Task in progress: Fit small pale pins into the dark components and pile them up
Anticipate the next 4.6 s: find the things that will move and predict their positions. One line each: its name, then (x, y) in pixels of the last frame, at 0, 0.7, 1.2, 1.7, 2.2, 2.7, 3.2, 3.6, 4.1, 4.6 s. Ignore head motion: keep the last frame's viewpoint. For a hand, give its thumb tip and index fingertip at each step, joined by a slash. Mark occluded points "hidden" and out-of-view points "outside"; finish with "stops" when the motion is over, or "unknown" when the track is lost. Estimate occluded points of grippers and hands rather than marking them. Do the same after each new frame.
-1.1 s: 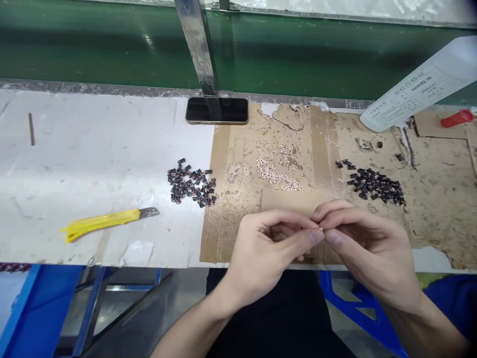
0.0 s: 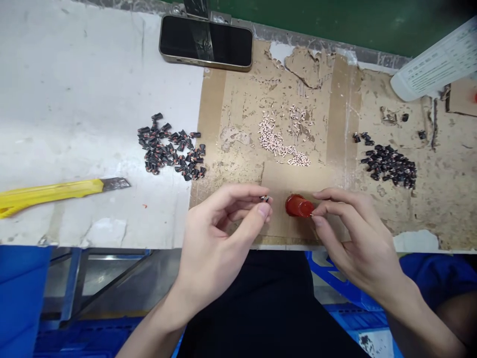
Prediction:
small dark component: (264, 198) (321, 226) (324, 230) (339, 235) (357, 185) hidden hidden hidden hidden hidden
small pale pin: (311, 215) (335, 226) (329, 232) (340, 236) hidden hidden hidden hidden hidden hidden
small dark component: hidden hidden hidden hidden (198, 143) (206, 145) (223, 173) (233, 173) hidden hidden
small pale pin: hidden hidden hidden hidden hidden hidden hidden (293, 150) (337, 170) (341, 198)
left hand: (269, 203)/(269, 195) (321, 229)/(322, 219) (331, 235)/(328, 229) (365, 258)/(319, 231) (230, 173)/(229, 158) (198, 157)/(204, 155) (230, 179)/(225, 169) (241, 179)/(241, 171) (327, 188)/(338, 174) (343, 202)/(341, 208)
right hand: (317, 219)/(313, 214) (333, 226)/(336, 231) (327, 236)/(331, 235) (328, 239)/(333, 236) (362, 195)/(363, 193) (347, 161)/(342, 155) (302, 154)/(293, 157) (300, 154)/(290, 154) (339, 166)/(342, 146) (336, 199)/(344, 196)

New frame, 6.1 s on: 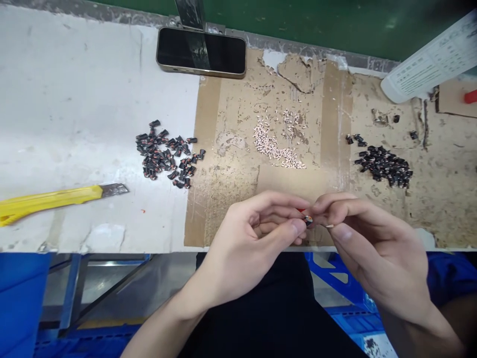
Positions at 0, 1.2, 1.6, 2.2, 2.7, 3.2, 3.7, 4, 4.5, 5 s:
cardboard square with red cap: (294, 189) (294, 189) (294, 189) (294, 189) (294, 189) (294, 189) (294, 189) (300, 213) (299, 225) (296, 212)
small dark component: (308, 219) (311, 248) (321, 259) hidden hidden hidden hidden hidden hidden hidden
small pale pin: (329, 226) (314, 246) (320, 250) hidden hidden hidden hidden hidden hidden hidden
left hand: (309, 223)/(312, 210) (309, 245)/(309, 239) (344, 286)/(304, 231) (162, 122)/(169, 122) (157, 112)/(163, 120) (237, 173)/(239, 172) (270, 207)/(281, 209) (270, 210)/(280, 210) (272, 225)/(281, 224) (267, 210)/(282, 212)
right hand: (327, 223)/(328, 230) (313, 243)/(313, 250) (321, 246)/(309, 244) unknown

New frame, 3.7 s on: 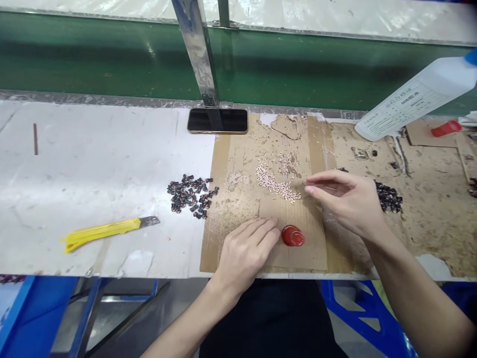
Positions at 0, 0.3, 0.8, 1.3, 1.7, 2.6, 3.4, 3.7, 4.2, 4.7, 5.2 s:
cardboard square with red cap: (292, 235) (294, 238) (295, 249) (294, 238) (290, 235) stops
small dark component: hidden hidden hidden hidden hidden hidden (268, 250) (268, 243) (303, 259) (305, 263) hidden
small pale pin: hidden hidden hidden (294, 187) (317, 195) (319, 271) (304, 247) (302, 246) (312, 260) (309, 265) hidden
left hand: (271, 233)/(282, 235) (272, 236)/(281, 236) (274, 249)/(283, 249) (269, 236)/(283, 238) (285, 225)/(291, 213) (310, 268)/(319, 273) (273, 252)/(273, 246) (265, 249)/(274, 243) (299, 259)/(302, 255) (320, 267)/(301, 264) (327, 270)/(292, 237)
right hand: (301, 188)/(302, 184) (289, 207)/(286, 203) (298, 196)/(296, 188) (291, 189)/(293, 182) (315, 195)/(322, 185) (315, 266)/(314, 270) (312, 252)/(303, 245) (309, 251)/(298, 245) (313, 259)/(311, 261) (310, 267)/(310, 270) unknown

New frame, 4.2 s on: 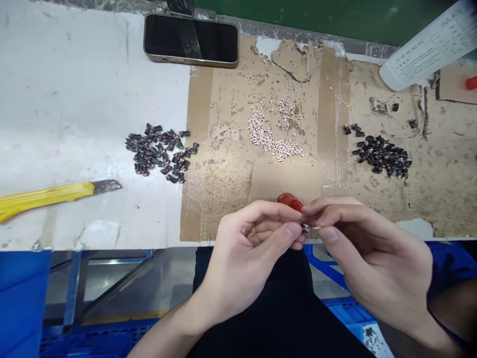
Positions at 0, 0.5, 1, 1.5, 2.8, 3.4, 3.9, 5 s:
small dark component: hidden hidden hidden (135, 168) hidden hidden hidden (279, 207)
small pale pin: hidden hidden hidden hidden hidden (320, 207) (315, 214) (306, 216)
left hand: (298, 228)/(305, 223) (333, 239)/(305, 235) (351, 245)/(294, 202) (132, 174)/(141, 167) (318, 195)/(336, 197) (330, 210)/(319, 212) (317, 213)/(314, 223) (275, 210)/(285, 214)
right hand: (316, 228)/(315, 230) (311, 236)/(314, 240) unknown

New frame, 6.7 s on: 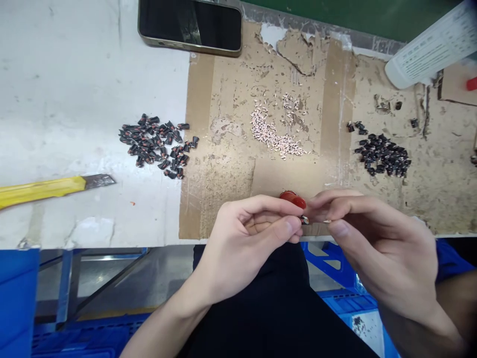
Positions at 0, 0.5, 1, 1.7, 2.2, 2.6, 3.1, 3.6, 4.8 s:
small dark component: (304, 219) (310, 228) (318, 226) (340, 219) hidden hidden hidden hidden hidden
small pale pin: (326, 222) (315, 229) (321, 226) hidden hidden hidden hidden hidden hidden
small dark component: hidden hidden hidden hidden hidden hidden (234, 153) hidden (262, 203)
small pale pin: hidden hidden hidden hidden hidden hidden (302, 136) (324, 184) (303, 212)
left hand: (307, 221)/(306, 216) (313, 224)/(316, 225) (353, 254)/(310, 224) (376, 248)/(332, 215) (182, 121)/(198, 127) (180, 105)/(198, 111) (238, 154)/(232, 154) (310, 193)/(326, 185) (258, 203)/(272, 202)
right hand: (324, 221)/(328, 227) (312, 230)/(317, 231) (324, 223)/(312, 217) unknown

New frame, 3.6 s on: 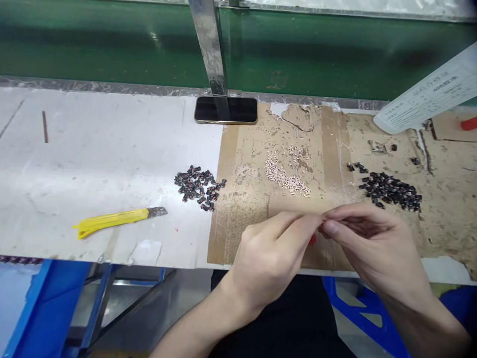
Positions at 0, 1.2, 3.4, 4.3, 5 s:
small pale pin: (322, 220) (312, 243) hidden hidden hidden
small dark component: hidden hidden (207, 207) (222, 207) hidden
small pale pin: hidden hidden hidden (298, 180) (327, 232)
left hand: (310, 227)/(321, 221) (271, 233)/(282, 233) (206, 211)/(207, 206) (222, 213)/(226, 203) (312, 237)/(327, 240)
right hand: (316, 228)/(326, 215) (319, 246)/(314, 242) unknown

